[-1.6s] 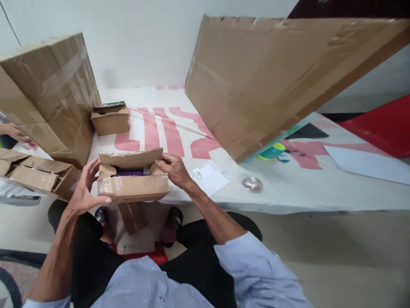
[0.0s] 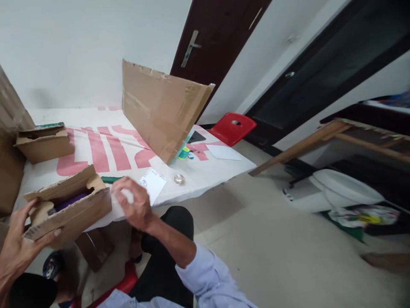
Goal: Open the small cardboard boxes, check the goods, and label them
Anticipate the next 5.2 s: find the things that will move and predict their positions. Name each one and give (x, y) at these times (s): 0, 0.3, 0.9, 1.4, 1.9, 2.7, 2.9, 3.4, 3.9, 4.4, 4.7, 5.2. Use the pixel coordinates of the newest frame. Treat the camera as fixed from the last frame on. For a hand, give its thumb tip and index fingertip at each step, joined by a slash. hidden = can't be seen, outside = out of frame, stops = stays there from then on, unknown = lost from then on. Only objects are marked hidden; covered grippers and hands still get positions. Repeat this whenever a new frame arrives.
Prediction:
small cardboard box: (67, 210) (70, 208) (68, 208) (79, 207) (77, 214) (80, 217) (80, 216) (81, 217) (69, 219) stops
purple soft packet: (70, 201) (70, 201) (70, 201) (70, 201) (70, 201) (70, 201) (70, 201) (70, 220) (59, 201) (47, 160) (55, 171) (55, 166)
left hand: (58, 224)/(42, 197) (57, 225)/(40, 197) (58, 223)/(40, 195) (61, 233)/(42, 202) (32, 236)/(42, 208) (59, 247)/(44, 205) (59, 247)/(44, 205) (60, 247)/(40, 205) (50, 225)/(36, 185) (31, 163)/(39, 160) (43, 171)/(51, 177) (43, 168)/(49, 173)
right hand: (116, 191)/(112, 193) (168, 156)/(169, 162) (182, 174)/(183, 179) (181, 180)/(181, 180) (178, 178)/(178, 173) (132, 179)/(131, 179) (86, 211)/(83, 207) (77, 208)/(82, 211) (63, 181)/(73, 183) (62, 148)/(62, 155) (65, 158)/(68, 167) (66, 155)/(65, 164)

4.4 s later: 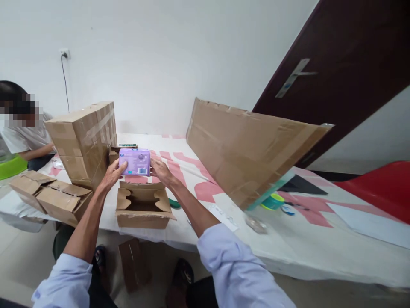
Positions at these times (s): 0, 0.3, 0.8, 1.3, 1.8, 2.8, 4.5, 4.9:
small cardboard box: (143, 206) (143, 206) (143, 206) (143, 206) (143, 206) (144, 190) (132, 159) (132, 159)
purple soft packet: (135, 163) (135, 172) (135, 168) (138, 153) (138, 169) (127, 166) hidden hidden
left hand: (129, 162)/(128, 162) (131, 169)/(129, 175) (131, 167)/(129, 172) (132, 164)/(128, 144) (133, 177)/(136, 163) (108, 177)/(105, 173) (151, 171)/(146, 165) (138, 188)/(135, 178)
right hand: (145, 157)/(142, 162) (142, 165)/(141, 172) (145, 163)/(140, 169) (147, 161)/(146, 148) (150, 174)/(149, 162) (157, 187)/(157, 185) (170, 208)/(168, 202) (141, 218)/(145, 199)

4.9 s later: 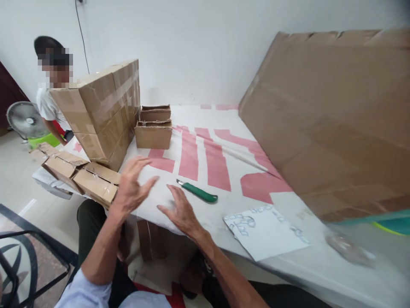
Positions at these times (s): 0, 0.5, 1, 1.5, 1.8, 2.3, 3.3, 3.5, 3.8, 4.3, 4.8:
small cardboard box: (99, 183) (110, 186) (158, 198) (169, 194) (170, 194) (168, 196) (157, 199) (156, 198) (150, 196) stops
green utility knife: (198, 192) (198, 192) (198, 192) hidden hidden hidden (147, 184) (169, 182) (204, 169) (188, 192) hidden
left hand: (155, 176)/(153, 163) (94, 179)/(91, 173) (133, 213)/(130, 177) (143, 217)/(133, 179) (148, 221)/(136, 182) (144, 219)/(135, 186) (136, 217)/(134, 185) (131, 215)/(129, 185) (127, 216)/(124, 182) (118, 190)/(125, 180) (126, 211)/(122, 172)
right hand: (159, 204)/(165, 185) (120, 211)/(136, 177) (183, 215)/(179, 189) (206, 200)/(200, 193) (206, 201)/(200, 192) (196, 189)/(196, 186) (148, 184)/(156, 183) (170, 182)/(180, 181) (206, 174)/(205, 175) (186, 182)/(181, 180) (176, 200)/(173, 198)

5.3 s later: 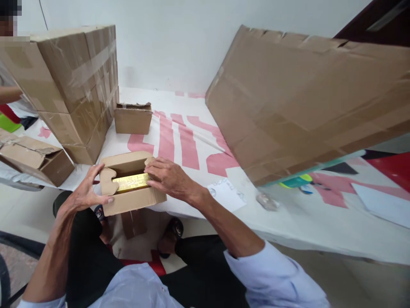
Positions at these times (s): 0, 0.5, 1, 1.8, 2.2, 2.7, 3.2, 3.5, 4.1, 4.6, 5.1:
small cardboard box: (131, 184) (133, 184) (136, 187) (132, 180) (132, 180) (132, 180) (132, 180) (132, 180) (131, 175) stops
yellow snack box: (131, 182) (132, 182) (137, 166) (130, 127) (134, 128) (134, 134) (133, 116) (137, 100) (130, 131) (124, 134) (127, 127)
left hand: (112, 198)/(105, 163) (114, 198)/(106, 162) (113, 196)/(105, 160) (115, 143)/(109, 130) (126, 141)/(121, 133) (127, 146)/(122, 140) (124, 132)/(119, 120) (121, 118)/(114, 102) (122, 140)/(113, 132) (120, 136)/(116, 130) (126, 217)/(132, 188)
right hand: (147, 179)/(145, 177) (143, 183)/(143, 179) (148, 168)/(141, 156) (155, 137)/(149, 125) (150, 136)/(147, 131) (149, 139)/(144, 139) (154, 125)/(152, 114) (162, 114)/(162, 96) (145, 205)/(138, 191) (141, 196)/(135, 195) (142, 198)/(136, 198)

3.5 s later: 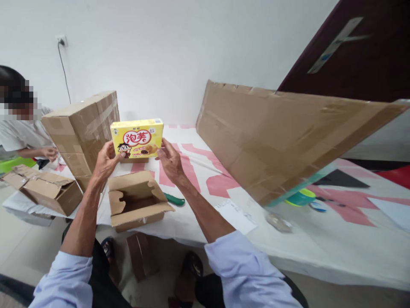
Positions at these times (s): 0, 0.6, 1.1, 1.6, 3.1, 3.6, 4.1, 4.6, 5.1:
small cardboard box: (138, 203) (136, 199) (137, 200) (135, 198) hidden hidden (136, 187) (134, 192) (135, 190)
yellow snack box: (137, 139) (135, 160) (130, 163) (132, 157) stops
left hand: (126, 153)/(121, 142) (128, 169)/(121, 162) (126, 165)/(123, 160) (133, 239)/(137, 210) unknown
right hand: (156, 149)/(156, 136) (150, 227)/(142, 213) (146, 218)/(140, 218) (147, 220)/(141, 220) (295, 201)/(298, 208) (290, 208)/(289, 209) (286, 218)/(276, 213) (277, 213)/(278, 209) (154, 209)/(154, 182)

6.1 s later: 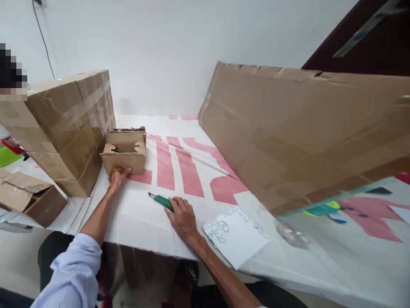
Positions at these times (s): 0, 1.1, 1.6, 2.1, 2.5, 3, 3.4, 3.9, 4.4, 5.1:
small cardboard box: (124, 157) (128, 138) stops
small cardboard box: (32, 198) (32, 198) (34, 204) (57, 207) (143, 218) (148, 220) (149, 222) (163, 222) (147, 221) (153, 219)
left hand: (130, 168)/(125, 177) (149, 156)/(147, 154) (45, 211)/(32, 201) (63, 233)/(53, 217) (120, 251)/(111, 227) (96, 225)/(102, 207) (107, 228)/(113, 211) (133, 264)/(122, 208) (131, 264)/(118, 212) (155, 260)/(143, 208)
right hand: (168, 207)/(166, 199) (169, 209)/(169, 203) (172, 212)/(173, 209) (175, 207)/(177, 205) (169, 202)/(168, 196) (182, 218)/(174, 200) (177, 221)/(173, 202) (191, 216)/(179, 201) (187, 207)/(182, 203) (151, 234)/(158, 241)

